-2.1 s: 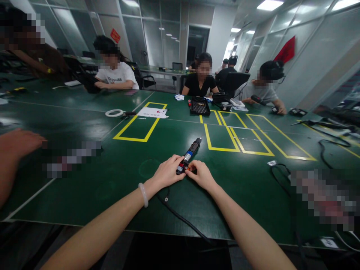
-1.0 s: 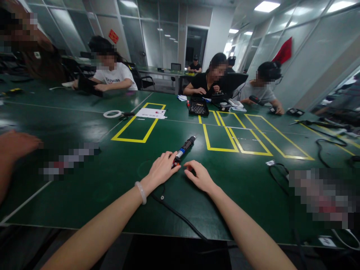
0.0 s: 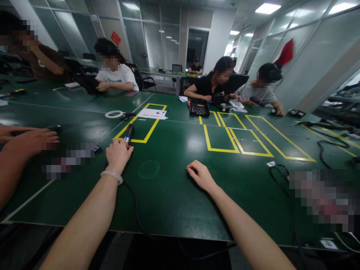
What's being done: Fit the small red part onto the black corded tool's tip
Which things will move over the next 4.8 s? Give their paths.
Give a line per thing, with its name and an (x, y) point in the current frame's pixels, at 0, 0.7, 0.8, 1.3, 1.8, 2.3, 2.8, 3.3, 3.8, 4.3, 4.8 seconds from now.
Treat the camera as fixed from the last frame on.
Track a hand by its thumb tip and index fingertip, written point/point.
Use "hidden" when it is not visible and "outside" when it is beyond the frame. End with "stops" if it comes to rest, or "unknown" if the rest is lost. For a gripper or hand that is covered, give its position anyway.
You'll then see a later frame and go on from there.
black corded electric screwdriver: (128, 136) (129, 139) (129, 139) (129, 139) (129, 139) (129, 139) (130, 138) (163, 144) (188, 154) (188, 155) (186, 152)
small red part: hidden (175, 171) (182, 172) (184, 169) (184, 166) (183, 167) (185, 167) (186, 166) (188, 169) (185, 168) hidden
left hand: (133, 147)/(127, 145) (181, 163)/(185, 157) (184, 168)/(189, 158) (183, 165)/(187, 162) (184, 169)/(185, 167) (172, 156)/(172, 153) (135, 152)/(127, 143) (165, 160)/(161, 148) (183, 174)/(185, 156) (185, 172)/(185, 157) (182, 167)/(180, 154)
right hand: (189, 169)/(187, 171) (185, 175)/(183, 168) (184, 176)/(183, 171) (186, 172)/(186, 169) (185, 169)/(186, 167) (186, 170)/(187, 167) (188, 170)/(188, 167) (189, 169)/(190, 167) (189, 171)/(190, 169) (188, 171)/(187, 170) (191, 169)/(185, 165)

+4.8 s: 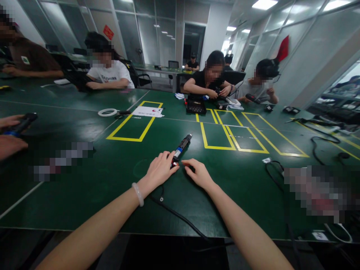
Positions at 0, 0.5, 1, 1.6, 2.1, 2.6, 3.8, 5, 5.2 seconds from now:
black corded electric screwdriver: (181, 150) (146, 139) (131, 136) (129, 139) (129, 139) (129, 139) (130, 137) (185, 153) (185, 153)
left hand: (178, 166)/(175, 152) (146, 151)/(140, 142) (133, 149)/(128, 144) (151, 146)/(153, 144) (181, 169)/(186, 158) (179, 167)/(185, 157) (134, 149)/(125, 140) (181, 172)/(182, 156) (181, 171)/(182, 155)
right hand: (187, 168)/(181, 163) (189, 166)/(184, 166) (189, 166)/(184, 165) (188, 167)/(184, 165) (182, 175)/(179, 171) (184, 170)/(184, 168) stops

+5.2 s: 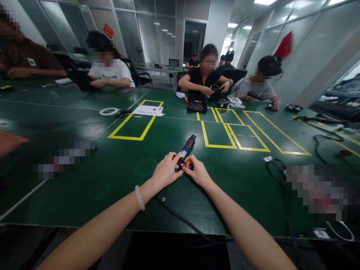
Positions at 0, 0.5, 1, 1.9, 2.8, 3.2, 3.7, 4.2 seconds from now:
black corded electric screwdriver: (186, 151) (186, 150) (156, 138) (123, 134) stops
left hand: (182, 170)/(182, 154) (183, 166)/(182, 152) (157, 150)/(152, 139) (127, 143)/(119, 144) (181, 169)/(186, 159) (177, 161)/(182, 162) (181, 168)/(182, 166) (179, 168)/(181, 166)
right hand: (183, 168)/(184, 165) (186, 165)/(183, 162) (189, 165)/(186, 164) (188, 165)/(185, 165) (179, 174)/(177, 170) (181, 167)/(180, 168) (184, 163)/(183, 165) (181, 169)/(182, 167)

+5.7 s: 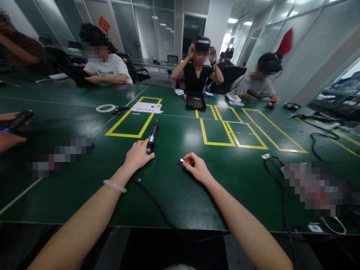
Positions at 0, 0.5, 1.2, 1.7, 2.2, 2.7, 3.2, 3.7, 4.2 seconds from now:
black corded electric screwdriver: (152, 138) (180, 148) (180, 149) (181, 148) (174, 141) (137, 133) (123, 131) (123, 130) (122, 133)
left hand: (154, 153)/(149, 141) (179, 168)/(180, 151) (180, 168)/(180, 152) (182, 163)/(179, 152) (171, 156)/(169, 145) (136, 144)/(130, 137) (125, 145)/(119, 139) (135, 140)/(134, 138) (179, 165)/(185, 153)

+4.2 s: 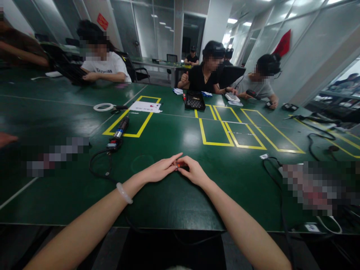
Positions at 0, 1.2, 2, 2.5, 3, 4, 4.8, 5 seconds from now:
black corded electric screwdriver: (119, 133) (119, 133) (119, 132) (149, 137) (179, 149) (179, 149) (157, 137) (140, 133)
left hand: (177, 166)/(183, 153) (174, 162)/(176, 156) (124, 145)/(115, 136) (151, 152)/(146, 140) (179, 166)/(178, 150) (181, 167)/(179, 152) (158, 150)/(153, 140) (143, 144)/(135, 136)
right hand: (179, 169)/(176, 164) (181, 166)/(181, 163) (183, 165)/(182, 162) (183, 164)/(183, 161) (185, 165)/(185, 163) (184, 165)/(181, 163) (188, 161)/(183, 161) (189, 161)/(184, 161)

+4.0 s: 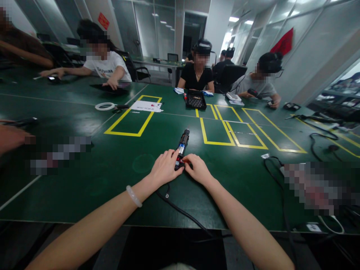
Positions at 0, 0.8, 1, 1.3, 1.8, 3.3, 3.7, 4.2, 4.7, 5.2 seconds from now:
black corded electric screwdriver: (182, 148) (159, 136) (142, 132) (116, 130) (114, 130) (112, 133) (112, 133) (112, 133) (112, 131) (134, 134)
left hand: (183, 166)/(181, 151) (160, 149)/(155, 139) (145, 143)/(137, 135) (122, 139)/(110, 136) (119, 139)/(111, 140) (182, 158)/(181, 162) (182, 162)/(182, 161) (164, 147)/(164, 143) (125, 142)/(109, 138) (141, 147)/(134, 138)

